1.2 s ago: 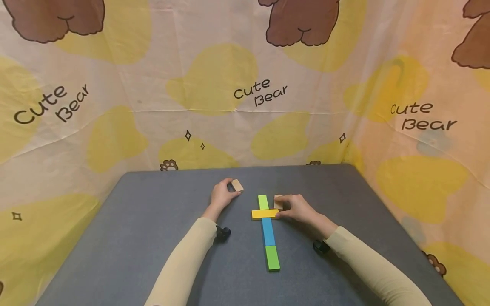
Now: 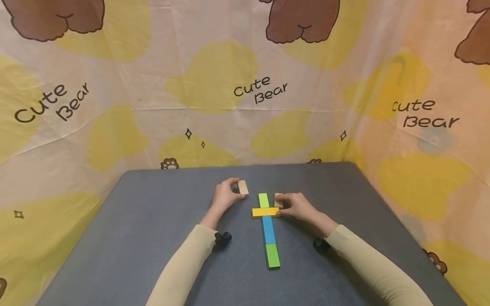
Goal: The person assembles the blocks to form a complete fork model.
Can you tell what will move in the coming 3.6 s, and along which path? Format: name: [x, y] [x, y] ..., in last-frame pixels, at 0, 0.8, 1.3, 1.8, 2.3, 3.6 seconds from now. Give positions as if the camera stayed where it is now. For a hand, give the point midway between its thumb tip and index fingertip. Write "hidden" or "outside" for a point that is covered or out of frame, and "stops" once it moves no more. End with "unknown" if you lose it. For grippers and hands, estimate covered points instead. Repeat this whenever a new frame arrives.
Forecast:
small plain wooden block: [243, 187] [247, 197] [249, 200] stops
left hand: [238, 188] [243, 198] [245, 201] stops

